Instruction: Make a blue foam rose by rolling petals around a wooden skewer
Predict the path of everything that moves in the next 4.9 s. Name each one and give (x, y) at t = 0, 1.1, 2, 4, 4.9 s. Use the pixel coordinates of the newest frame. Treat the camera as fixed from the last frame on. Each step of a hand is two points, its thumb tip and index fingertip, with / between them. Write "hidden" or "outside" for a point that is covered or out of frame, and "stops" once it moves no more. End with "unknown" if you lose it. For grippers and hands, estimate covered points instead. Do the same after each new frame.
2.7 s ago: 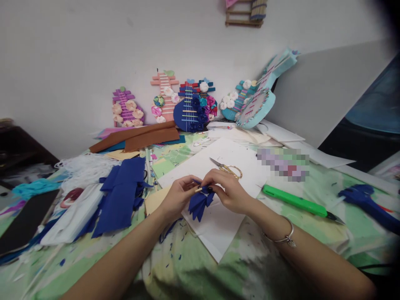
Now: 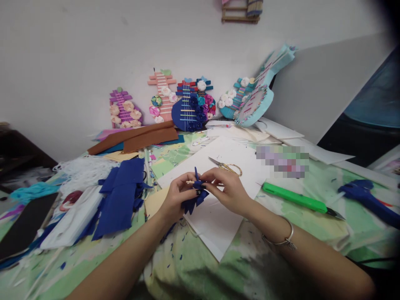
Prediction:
wooden skewer: (217, 184) (216, 179) (231, 185) (227, 196) (227, 196)
black smartphone: (26, 225) (26, 225) (26, 225) (33, 210) (24, 215)
white charging cable: hidden hidden hidden (59, 210) (76, 202)
left hand: (201, 192)/(196, 186) (203, 184)/(201, 183) (36, 240)/(39, 236) (25, 204)/(31, 204) (5, 217)/outside
right hand: (205, 184)/(201, 182) (212, 175)/(206, 178) (214, 174)/(210, 172) (52, 212)/(46, 211) (61, 215)/(60, 204)

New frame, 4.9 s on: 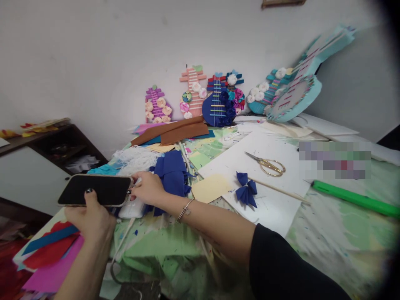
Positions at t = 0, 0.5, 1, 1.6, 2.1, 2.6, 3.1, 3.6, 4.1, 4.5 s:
blue foam petal strip: (246, 190) (246, 190) (246, 190) (246, 195) (249, 199) (255, 195) (254, 197) (254, 197) (254, 191) (254, 188)
wooden skewer: (279, 191) (279, 191) (279, 191) (268, 167) (267, 176) (266, 171) (271, 168) (275, 168) (275, 165) (277, 163)
black smartphone: (96, 191) (103, 194) (113, 197) stops
right hand: (130, 192)/(128, 184) (131, 195)/(135, 184) (248, 165)/(242, 164) (262, 167)/(257, 167) (258, 179)/(255, 182) (257, 173)/(247, 174) (259, 174)/(248, 174) (258, 174)/(253, 176) (258, 173)/(258, 174) (259, 172)/(259, 173)

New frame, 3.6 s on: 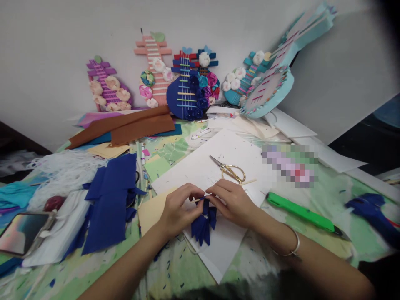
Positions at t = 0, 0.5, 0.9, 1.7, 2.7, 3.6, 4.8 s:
blue foam petal strip: (204, 223) (203, 217) (204, 213) (204, 207) (201, 210) (203, 205) (198, 215)
left hand: (201, 199)/(204, 197) (201, 199)/(204, 195) (205, 201)/(201, 186) (204, 200)/(207, 192) (202, 194)/(205, 193) (204, 197)/(204, 191) (205, 194)/(203, 197)

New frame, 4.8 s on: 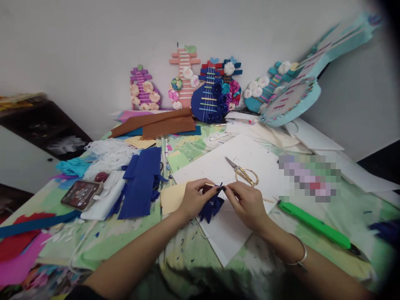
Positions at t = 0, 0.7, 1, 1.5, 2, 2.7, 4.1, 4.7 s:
blue foam petal strip: (211, 205) (216, 223) (215, 224) (216, 225) (219, 221) stops
wooden skewer: (242, 193) (243, 199) (239, 199) (239, 199) (239, 200) (239, 200) (240, 203) (240, 204)
left hand: (220, 188)/(217, 191) (221, 202)/(216, 200) (219, 206)/(213, 202) (222, 212)/(215, 206) (215, 207)/(215, 204) (220, 210)/(217, 204) (220, 216)/(216, 206) (222, 220)/(215, 203)
right hand: (226, 188)/(226, 193) (222, 194)/(225, 199) (219, 198)/(223, 201) (220, 198)/(226, 202) (221, 199)/(226, 201) (223, 198)/(226, 201) (223, 203)/(223, 207) (224, 205)/(225, 205)

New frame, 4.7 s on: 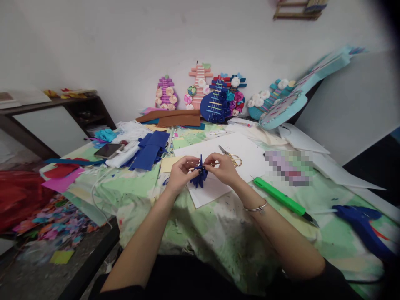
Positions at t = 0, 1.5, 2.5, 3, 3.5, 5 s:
blue foam petal strip: (199, 174) (193, 173) (192, 168) (194, 166) (193, 170) (194, 173)
left hand: (201, 172)/(199, 161) (196, 165)/(195, 162) (196, 168)/(194, 159) (196, 166)/(191, 157) (195, 167)/(194, 159) (195, 168)/(192, 164)

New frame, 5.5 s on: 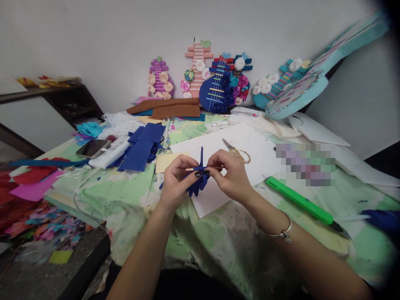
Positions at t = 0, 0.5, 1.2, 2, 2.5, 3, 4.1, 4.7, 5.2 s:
blue foam petal strip: (198, 179) (198, 179) (201, 184) (210, 181) (213, 179) (211, 179) (208, 187) stops
wooden skewer: (219, 170) (220, 169) (233, 163) (237, 171) (233, 170) (233, 168) (230, 160) stops
left hand: (200, 173)/(195, 167) (200, 170)/(195, 166) (196, 163)/(200, 169) (205, 172)/(202, 170) (206, 172)/(201, 171) (205, 172)/(201, 167) (209, 171)/(208, 164) (209, 170)/(208, 164) (198, 164)/(203, 174)
right hand: (209, 169)/(211, 170) (207, 168)/(209, 170) (213, 164)/(211, 163) (213, 172)/(216, 171) (212, 174)/(214, 172) (212, 172)/(214, 171) (212, 164)/(206, 161) stops

